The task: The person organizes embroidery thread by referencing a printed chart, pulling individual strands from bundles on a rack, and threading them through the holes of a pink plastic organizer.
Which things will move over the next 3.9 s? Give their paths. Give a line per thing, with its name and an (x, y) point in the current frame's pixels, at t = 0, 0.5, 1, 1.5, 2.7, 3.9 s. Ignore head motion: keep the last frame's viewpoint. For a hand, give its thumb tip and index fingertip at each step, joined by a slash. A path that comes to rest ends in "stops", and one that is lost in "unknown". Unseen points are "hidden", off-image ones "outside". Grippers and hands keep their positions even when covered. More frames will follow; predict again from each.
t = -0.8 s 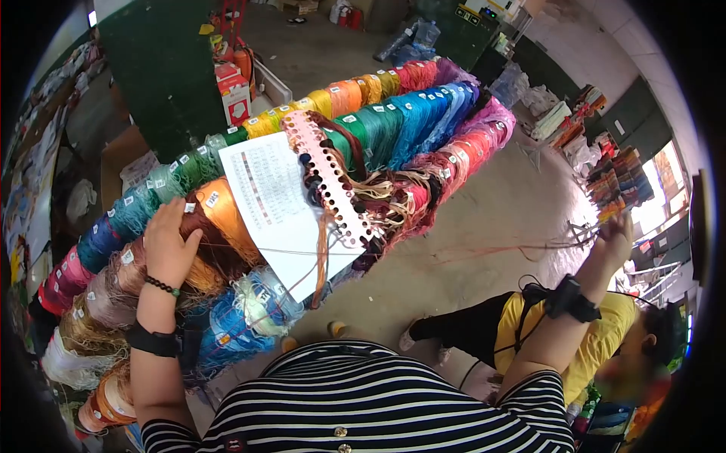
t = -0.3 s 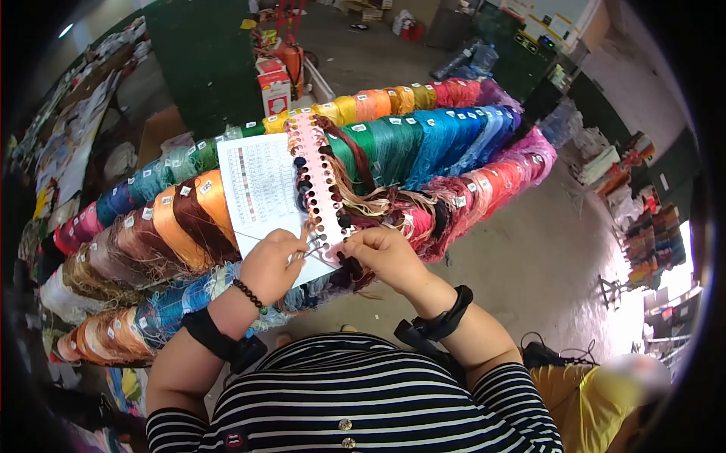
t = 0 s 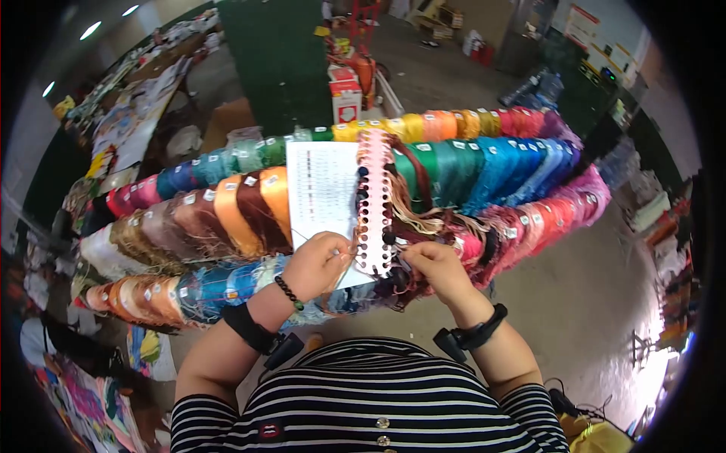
brown embroidery thread strands: (363, 251) (332, 257) (340, 270) (346, 271) (333, 264) (306, 274)
left hand: (343, 257)/(341, 255) (159, 197)/(154, 190) (332, 265)/(334, 260) (342, 272)/(344, 256) (324, 264)/(322, 250) (246, 264)/(249, 257)
right hand: (406, 255)/(403, 260) (399, 253)/(395, 256) (349, 268)/(346, 279) (355, 270)/(354, 282) (354, 267)/(357, 270) (375, 263)/(378, 259)

